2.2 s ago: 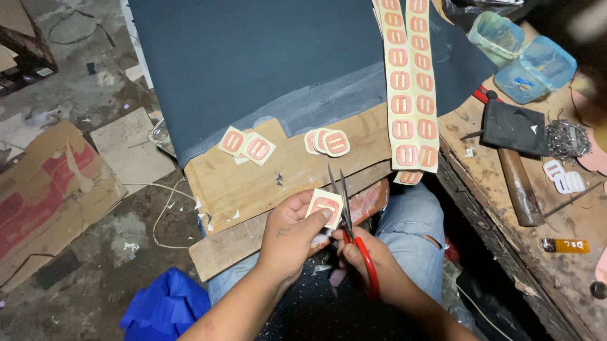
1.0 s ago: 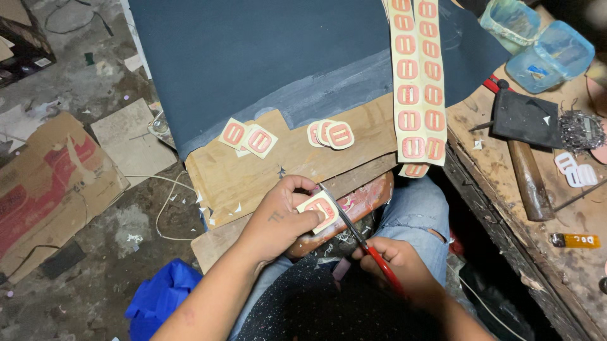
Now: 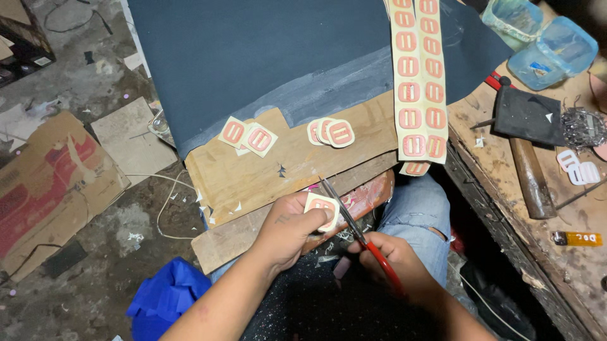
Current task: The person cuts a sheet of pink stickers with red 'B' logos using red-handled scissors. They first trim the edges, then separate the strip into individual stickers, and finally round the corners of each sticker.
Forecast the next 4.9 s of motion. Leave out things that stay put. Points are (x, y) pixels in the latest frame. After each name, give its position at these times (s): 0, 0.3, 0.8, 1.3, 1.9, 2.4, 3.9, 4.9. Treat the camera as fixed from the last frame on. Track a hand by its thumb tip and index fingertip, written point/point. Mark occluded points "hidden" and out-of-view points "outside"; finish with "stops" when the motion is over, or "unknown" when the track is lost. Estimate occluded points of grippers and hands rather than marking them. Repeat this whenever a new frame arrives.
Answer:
red-handled scissors: (361, 237) (366, 241) (382, 209) (348, 237) (350, 241) (358, 240) (369, 232) (385, 215)
pink sticker on cream backing: (322, 210) (318, 212) (341, 232) (318, 217) (313, 219) (314, 219) (326, 223) (334, 165)
left hand: (329, 213)/(340, 207) (324, 217)/(330, 212) (345, 244)/(347, 229) (320, 216)/(329, 211) (315, 220)/(328, 219) (317, 223)/(323, 215) (328, 230)/(333, 218) (330, 168)/(325, 147)
right hand: (363, 257)/(354, 253) (367, 261)/(360, 256) (353, 242)/(346, 232) (346, 256)/(337, 249) (352, 261)/(345, 257) (358, 259)/(351, 254) (364, 253)/(359, 249) (360, 237)/(367, 225)

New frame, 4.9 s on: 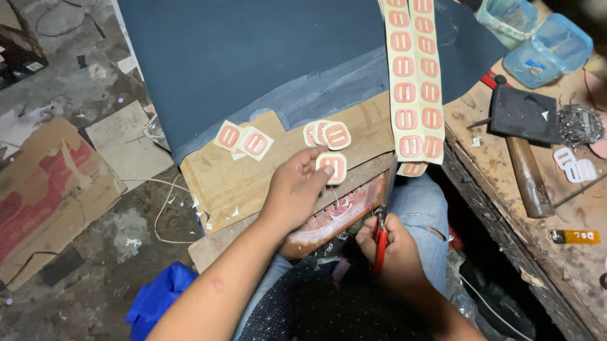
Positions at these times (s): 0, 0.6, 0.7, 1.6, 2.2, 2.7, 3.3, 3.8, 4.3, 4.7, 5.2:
red-handled scissors: (383, 216) (368, 221) (367, 221) (348, 228) (348, 226) (353, 233) (349, 234) (353, 238) (360, 232) (365, 215) (347, 237)
pink sticker on cream backing: (331, 168) (333, 135) stops
pink sticker on cream backing: (228, 135) (231, 135) (231, 137) (317, 207) (320, 206) (312, 206) (320, 215) (316, 217) (319, 226) (328, 226) (319, 217)
left hand: (327, 170)/(322, 150) (236, 146)/(214, 122) (238, 150)/(215, 124) (318, 208)/(322, 196) (320, 205)/(323, 193) (312, 209)/(307, 191) (325, 214)/(334, 210) (322, 218)/(332, 214) (326, 236)/(328, 227) (332, 225)/(339, 223) (323, 214)/(331, 212)
right hand: (358, 238)/(366, 226) (350, 246)/(355, 235) (349, 247)/(355, 235) (343, 248)/(332, 234) (343, 244)/(333, 232) (354, 256)/(348, 252) (345, 251)/(336, 238) (354, 260)/(347, 253) (354, 258)/(348, 248) (347, 245)/(344, 235) (345, 254)/(336, 245)

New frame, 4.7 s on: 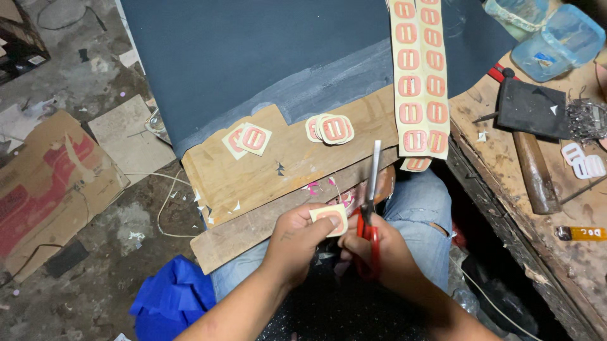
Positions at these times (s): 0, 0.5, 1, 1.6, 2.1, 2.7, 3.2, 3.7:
red-handled scissors: (368, 210) (349, 232) (353, 238) (374, 209) (346, 229) (349, 227) (354, 236) (372, 223)
pink sticker on cream backing: (330, 221) (321, 213) (312, 215) (337, 235) (319, 209) (321, 207) (313, 212) (327, 143)
left hand: (334, 220)/(341, 218) (326, 210)/(333, 207) (318, 217)/(327, 217) (345, 252)/(345, 238) (320, 212)/(333, 206) (323, 211)/(334, 205) (315, 217)/(329, 214) (328, 149)/(320, 128)
right hand: (349, 240)/(346, 230) (347, 249)/(338, 240) (354, 261)/(348, 255) (352, 241)/(347, 230) (347, 248)/(332, 237) (346, 246)/(336, 235) (356, 253)/(351, 251) (373, 233)/(354, 236)

